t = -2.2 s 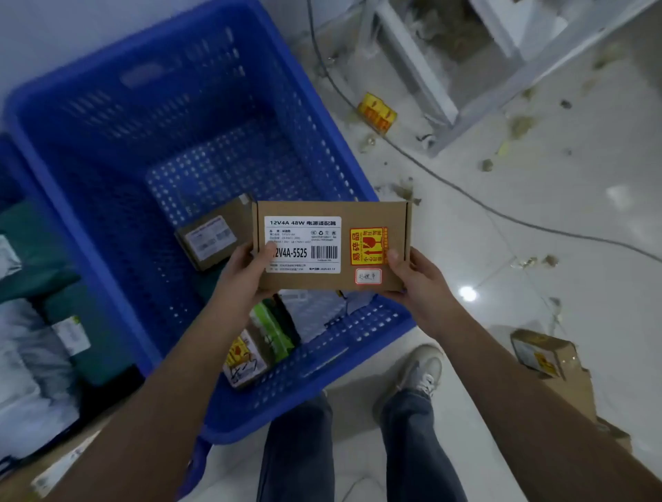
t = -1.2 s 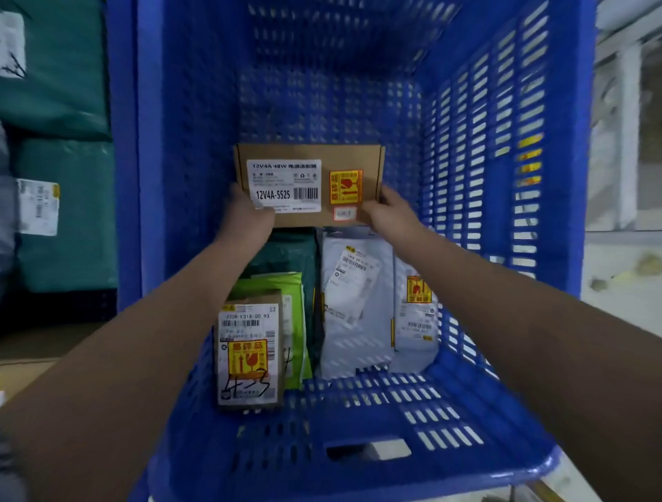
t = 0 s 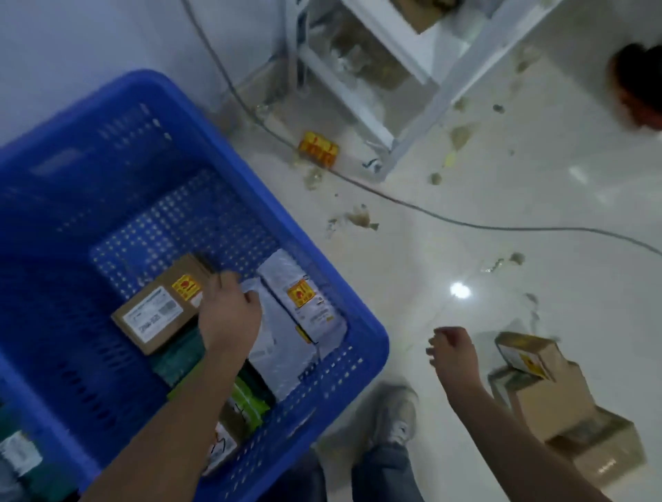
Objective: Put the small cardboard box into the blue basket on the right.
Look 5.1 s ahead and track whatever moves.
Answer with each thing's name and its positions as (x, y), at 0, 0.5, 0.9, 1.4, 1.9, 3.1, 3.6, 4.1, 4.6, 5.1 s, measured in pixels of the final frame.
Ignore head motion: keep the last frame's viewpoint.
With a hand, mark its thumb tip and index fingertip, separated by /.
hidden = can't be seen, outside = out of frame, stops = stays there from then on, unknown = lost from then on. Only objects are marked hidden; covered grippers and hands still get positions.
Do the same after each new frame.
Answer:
small cardboard box with fragile sticker: (531, 355) (531, 355) (531, 355) (531, 355) (520, 354) (577, 357) (497, 334) (304, 302) (243, 354) (259, 372)
left hand: (244, 288)/(231, 280) (439, 338)/(433, 323) (510, 390)/(494, 370) (523, 364)/(514, 338) (523, 362)/(530, 329) (640, 327)/(597, 314) (497, 356)/(459, 325) (285, 338)/(280, 326) (227, 379)/(212, 368) (239, 406)/(234, 397)
right hand: (437, 340)/(432, 335) (521, 430)/(516, 433) (598, 478)/(592, 477) (577, 416)/(579, 412) (550, 377)/(564, 354) (647, 392)/(618, 354) (552, 356)/(519, 339) (311, 333)/(317, 311) (241, 366)/(251, 341) (262, 382)/(264, 363)

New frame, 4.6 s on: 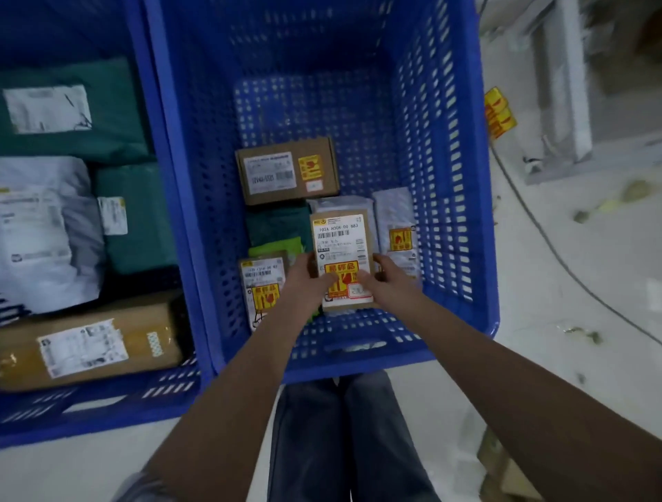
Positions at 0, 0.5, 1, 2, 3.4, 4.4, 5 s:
small cardboard box with fragile sticker: (343, 259) (326, 280) (333, 280) (344, 283) stops
cardboard box with green and white tape: (554, 471) (554, 471) (554, 471) (554, 471) outside outside (638, 405)
left hand: (337, 271)/(320, 252) (309, 297)/(305, 288) (320, 300)/(310, 291) (523, 465)/(521, 468) (560, 488)/(553, 460) outside/(616, 497) (588, 477)/(602, 378)
right hand: (356, 269)/(365, 253) (340, 292)/(344, 278) (342, 305)/(344, 301) outside outside outside/(601, 496) (659, 432)/(613, 435)

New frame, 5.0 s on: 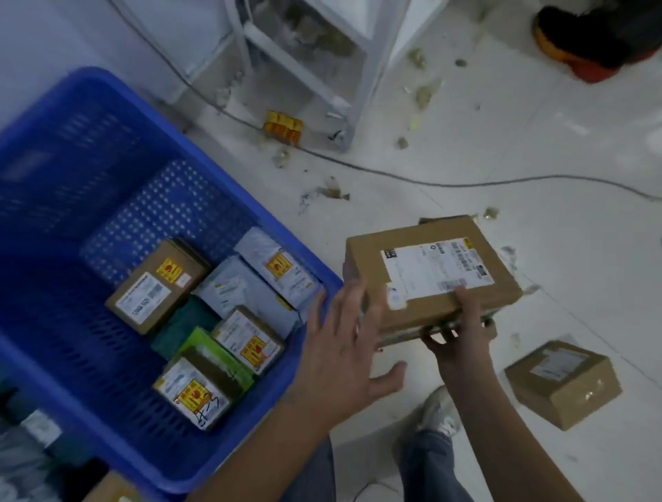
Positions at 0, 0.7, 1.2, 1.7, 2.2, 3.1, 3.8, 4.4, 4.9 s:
cardboard box with green and white tape: (429, 277) (157, 270) (150, 203) (199, 222) stops
brown cardboard box with white shipping label: (563, 383) (563, 383) (563, 383) (563, 383) (563, 383) (563, 383) (562, 380) (565, 351) (589, 320)
left hand: (403, 362)/(372, 287) (127, 318)/(141, 318) (159, 231)/(168, 242) (208, 254)/(202, 252) (208, 308)/(216, 308) (440, 376)/(443, 383) (561, 394)/(553, 378) (584, 353)/(533, 335) outside/(598, 299)
right hand: (450, 286)/(469, 299) (177, 256)/(211, 209) (174, 197)/(187, 178) (234, 227)/(235, 204) (238, 281)/(233, 277) (503, 411)/(508, 421) (569, 388)/(596, 420) (602, 387)/(588, 383) outside/(631, 383)

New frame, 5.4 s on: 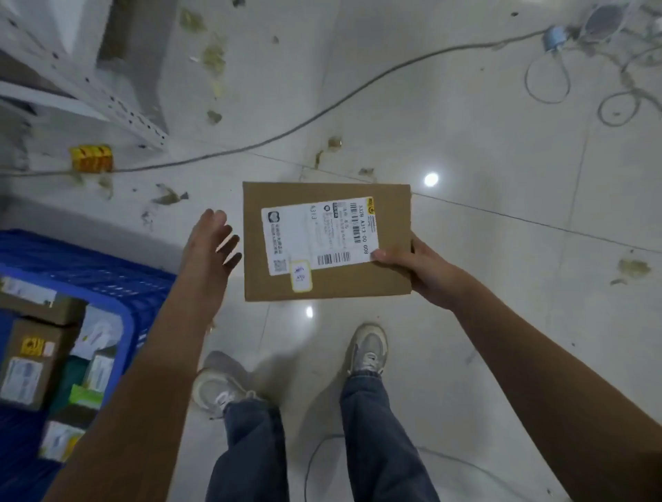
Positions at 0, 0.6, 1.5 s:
brown cardboard box with white shipping label: (327, 241) (33, 291) outside
left hand: (227, 212)/(220, 212) (9, 352)/(46, 326) outside
right hand: (368, 256)/(367, 227) (41, 335)/(97, 289) outside

